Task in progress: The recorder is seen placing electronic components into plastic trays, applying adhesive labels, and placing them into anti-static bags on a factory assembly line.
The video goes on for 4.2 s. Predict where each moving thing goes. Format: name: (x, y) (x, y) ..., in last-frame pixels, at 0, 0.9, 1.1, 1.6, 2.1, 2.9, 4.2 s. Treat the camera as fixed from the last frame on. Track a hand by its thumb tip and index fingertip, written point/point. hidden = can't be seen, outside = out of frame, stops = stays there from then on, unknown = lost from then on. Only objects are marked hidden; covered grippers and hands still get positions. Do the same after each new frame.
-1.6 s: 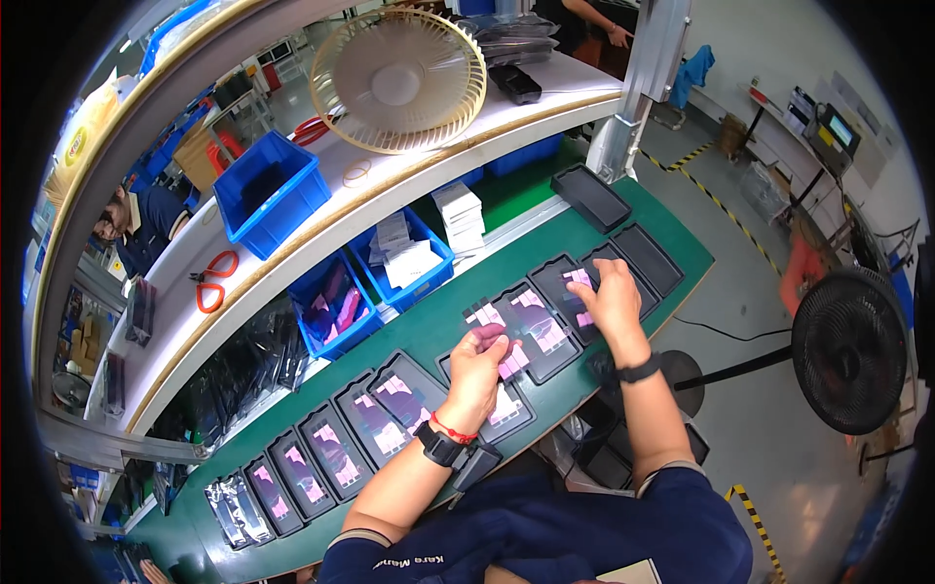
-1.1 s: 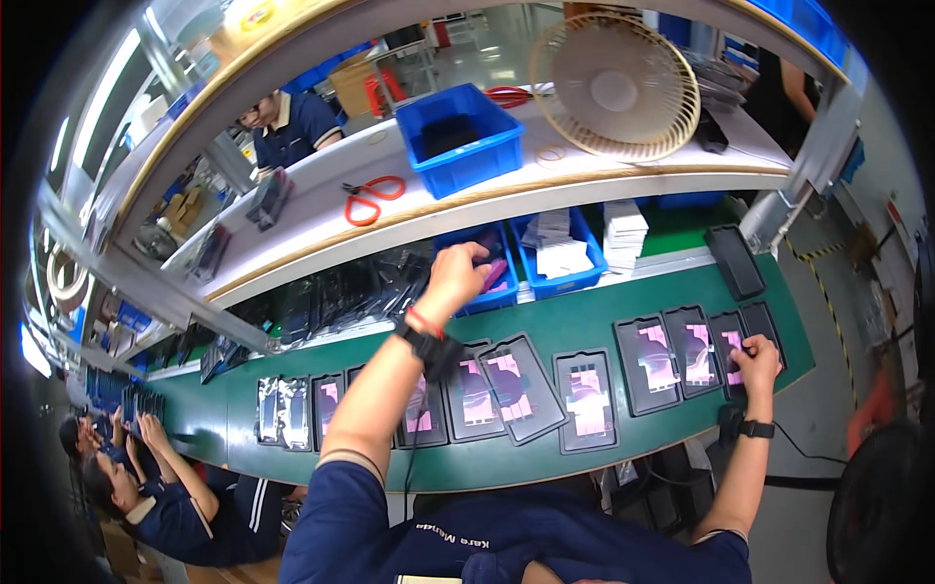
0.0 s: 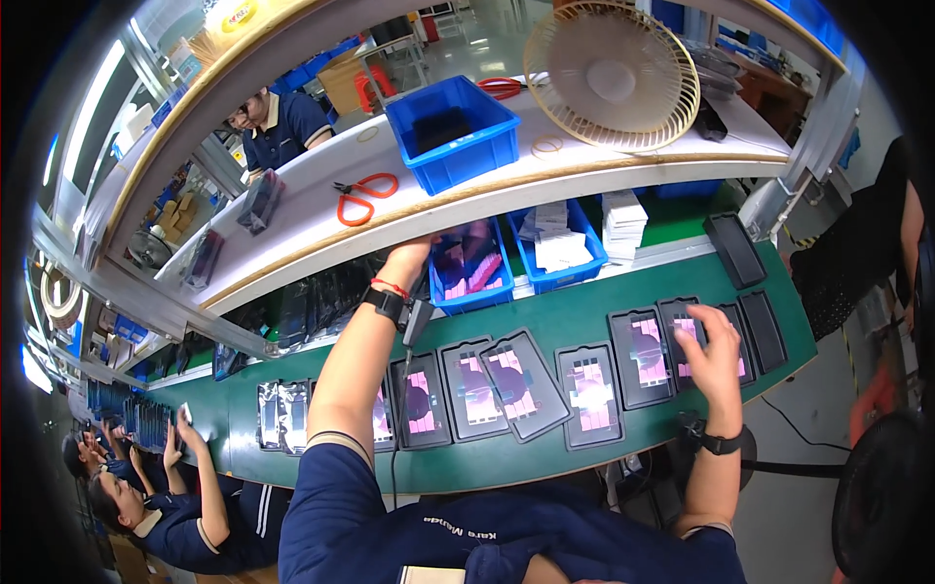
black plastic tray: (470, 390) (470, 390) (470, 390) (453, 374) (406, 390) (414, 389) (414, 389)
black plastic tray: (523, 384) (535, 380) (508, 388) (512, 385) (503, 387) stops
stack of white cards: hidden hidden hidden hidden hidden (566, 244) (305, 452)
left hand: (450, 222)/(450, 210) (527, 447)/(537, 414) (498, 452)/(505, 424) (506, 452)/(530, 426) (486, 458)/(493, 405) (487, 413)/(486, 383) (308, 448)/(302, 439)
right hand: (681, 336)/(693, 310) (759, 330)/(771, 315) (757, 331)/(770, 317) (753, 326)/(768, 313) (558, 248)/(576, 234) (573, 252)/(573, 249) (306, 431)/(319, 425)

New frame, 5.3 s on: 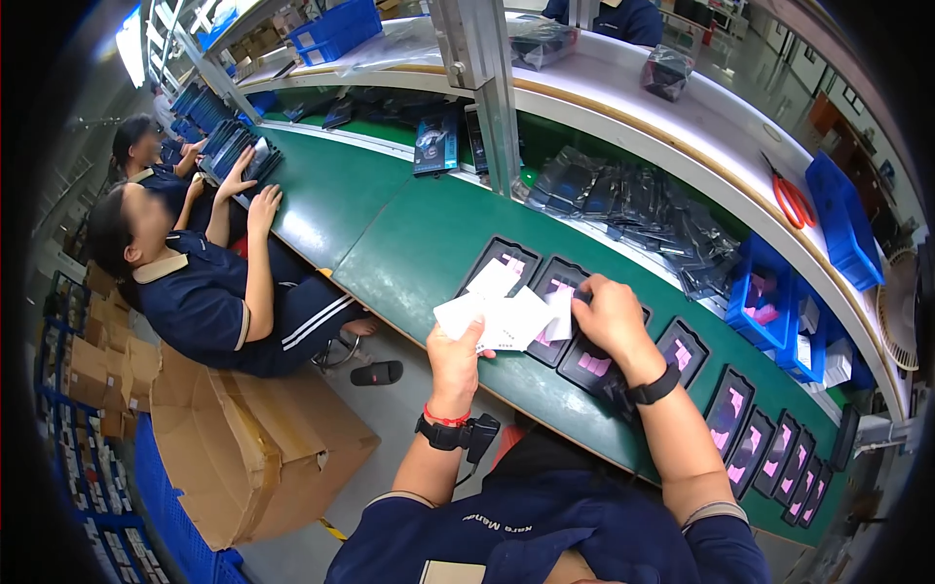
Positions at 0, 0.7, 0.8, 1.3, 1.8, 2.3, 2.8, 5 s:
stack of white cards: (491, 318) (479, 318) (476, 316) (519, 315) (566, 323) (596, 336) (687, 383) (772, 439)
white card: (558, 312) (546, 317) (544, 317) (538, 314) (532, 311) stops
white card: hidden hidden hidden hidden (658, 363) hidden hidden (633, 356)
white card: hidden hidden hidden hidden hidden hidden (700, 409) (669, 391)
left hand: (479, 315)/(477, 303) (477, 316)/(464, 302) (473, 315)/(459, 301) (518, 316)/(503, 299) (581, 333)/(581, 315) (614, 348)/(609, 324) (696, 393)/(701, 377) (774, 446)/(775, 440)
right hand: (577, 301)/(587, 294) (567, 302)/(562, 291) (568, 313)/(558, 302) (612, 333)/(614, 318) (671, 361)/(681, 348) (637, 371)/(640, 359) (734, 405)/(744, 405) (790, 463)/(787, 464)

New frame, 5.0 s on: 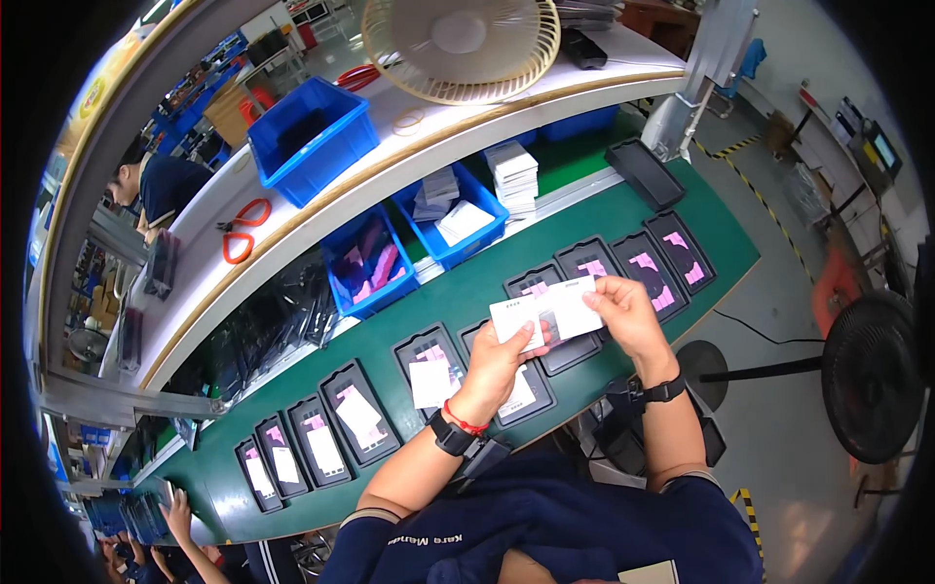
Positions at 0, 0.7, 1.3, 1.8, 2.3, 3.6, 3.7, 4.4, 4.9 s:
stack of white cards: (523, 320) (552, 315) (548, 305) (436, 204) hidden hidden hidden hidden hidden
white card: (574, 307) (595, 293) stops
white card: hidden hidden (579, 293) (678, 247) (657, 270) stops
silver anti-static bag: hidden hidden hidden hidden hidden hidden (221, 376) (250, 475) (250, 475)
silver anti-static bag: hidden hidden hidden hidden hidden hidden hidden (244, 361) (227, 382)
silver anti-static bag: hidden hidden hidden hidden hidden hidden hidden (246, 340) (243, 393)
left hand: (529, 326)/(533, 311) (560, 321)/(560, 306) (548, 308)/(548, 297) (441, 217)/(420, 192) (361, 333)/(356, 309) (271, 501)/(254, 477) (280, 506)/(258, 480) (257, 397)/(251, 351) (245, 411)/(237, 385)
right hand: (585, 298)/(583, 303) (569, 307)/(569, 313) (594, 290)/(596, 295) (671, 255)/(692, 235) (642, 283)/(669, 245) (262, 355)/(253, 346) (261, 374)/(251, 361) (273, 359)/(252, 348) (290, 392)/(267, 378)

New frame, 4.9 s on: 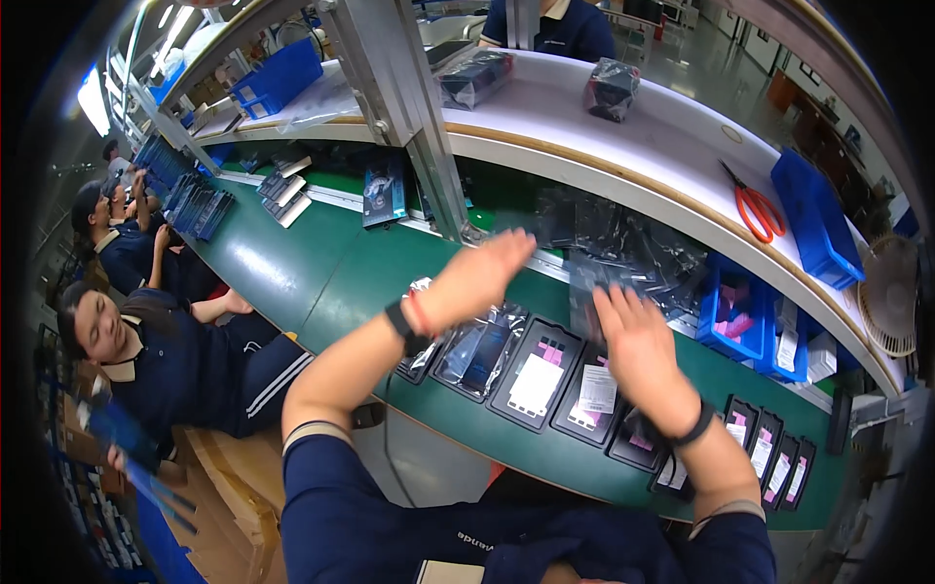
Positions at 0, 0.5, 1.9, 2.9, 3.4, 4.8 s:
black plastic tray: (638, 441) (638, 441) (616, 397) (516, 352) (516, 352) hidden
black plastic tray: (676, 470) (676, 470) (656, 432) (571, 388) (571, 388) hidden
black plastic tray: (780, 472) (780, 472) (754, 462) hidden hidden hidden
black plastic tray: (798, 473) (798, 473) (785, 462) (757, 438) stops
white card: (647, 415) (647, 415) (614, 405) (514, 358) (514, 358) hidden
white card: (675, 464) (675, 464) (649, 448) (560, 398) (560, 398) hidden
white card: (776, 478) (776, 478) (754, 463) hidden hidden hidden
white card: (798, 483) (798, 483) (787, 465) (764, 454) (748, 447) (748, 447)
silver anti-static bag: (514, 234) (536, 383) (400, 323) stops
silver anti-static bag: (599, 292) (600, 393) (472, 349) stops
silver anti-static bag: hidden hidden hidden (555, 227) (522, 241) (508, 354)
silver anti-static bag: hidden hidden hidden hidden (563, 234) (571, 391)
left hand: (507, 277)/(530, 250) (530, 456)/(540, 385) (629, 495)/(659, 461) (550, 257)/(564, 208) (505, 279)/(518, 255) (526, 222)/(544, 206)
right hand: (609, 329)/(600, 295) (553, 458)/(584, 401) (763, 463)/(789, 462) (638, 320)/(657, 301) (566, 259)/(558, 217) (550, 246)/(564, 207)

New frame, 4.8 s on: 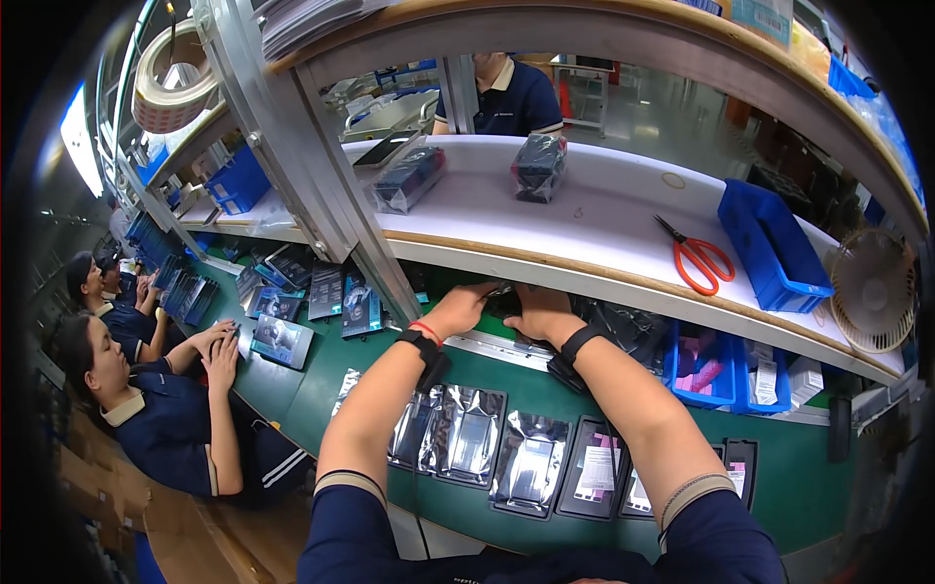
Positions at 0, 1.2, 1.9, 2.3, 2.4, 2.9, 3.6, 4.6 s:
silver anti-static bag: (500, 299) (597, 467) (597, 467) (597, 467) (597, 467) (597, 467) (384, 394) hidden
silver anti-static bag: (538, 314) (658, 482) (658, 482) (658, 482) (658, 482) (658, 482) (439, 418) hidden
silver anti-static bag: hidden (526, 304) (507, 297) (670, 453) (700, 478) (685, 471) (483, 424) hidden
silver anti-static bag: hidden hidden (554, 324) (745, 411) (763, 433) (728, 463) (540, 425) hidden
left hand: (482, 304)/(498, 286) (513, 331)/(534, 299) (491, 306)/(499, 288) (650, 496)/(678, 469) (684, 517)/(707, 491) (682, 527)/(691, 487) (410, 429)/(382, 400) (692, 550)/(743, 518)
right hand: (507, 324)/(518, 284) (598, 414)/(610, 396) (554, 297)/(553, 284) (750, 439)/(753, 415) (768, 465)/(770, 445) (703, 523)/(719, 486) (511, 482)/(523, 450) (673, 579)/(661, 577)

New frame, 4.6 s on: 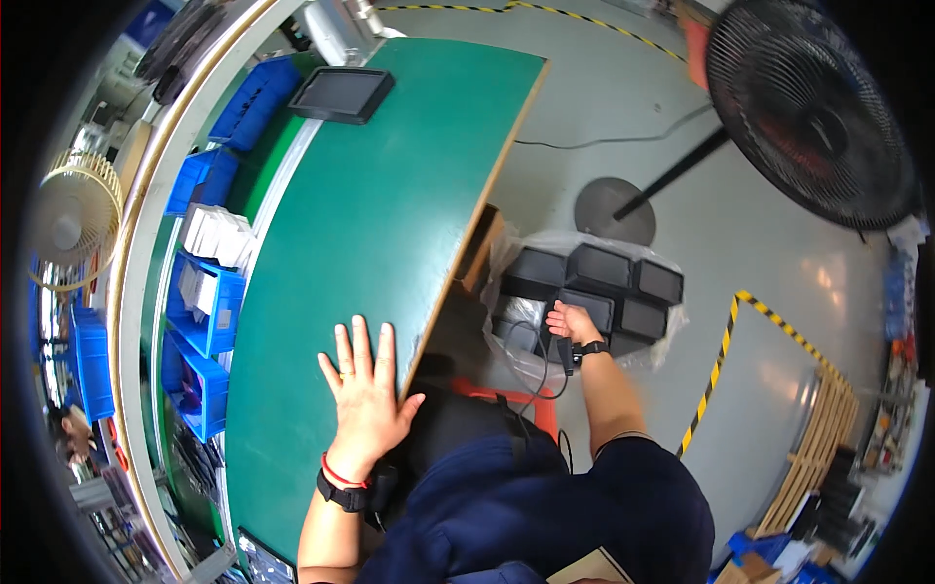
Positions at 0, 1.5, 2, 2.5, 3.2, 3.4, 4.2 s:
stack of black trays: (581, 318) (549, 311) (502, 207) (309, 242) stops
left hand: (413, 399)/(381, 328) (424, 389)/(420, 325) (432, 370)/(342, 291) (446, 382)/(436, 317) (439, 397)/(454, 338) (442, 398)/(456, 338) (451, 344)/(467, 275)
right hand: (554, 301)/(551, 309) (563, 336)/(562, 327) (554, 178)/(549, 132) (540, 305)/(538, 312) (517, 364)/(525, 355) (522, 366)/(530, 355) (542, 318)/(549, 293)

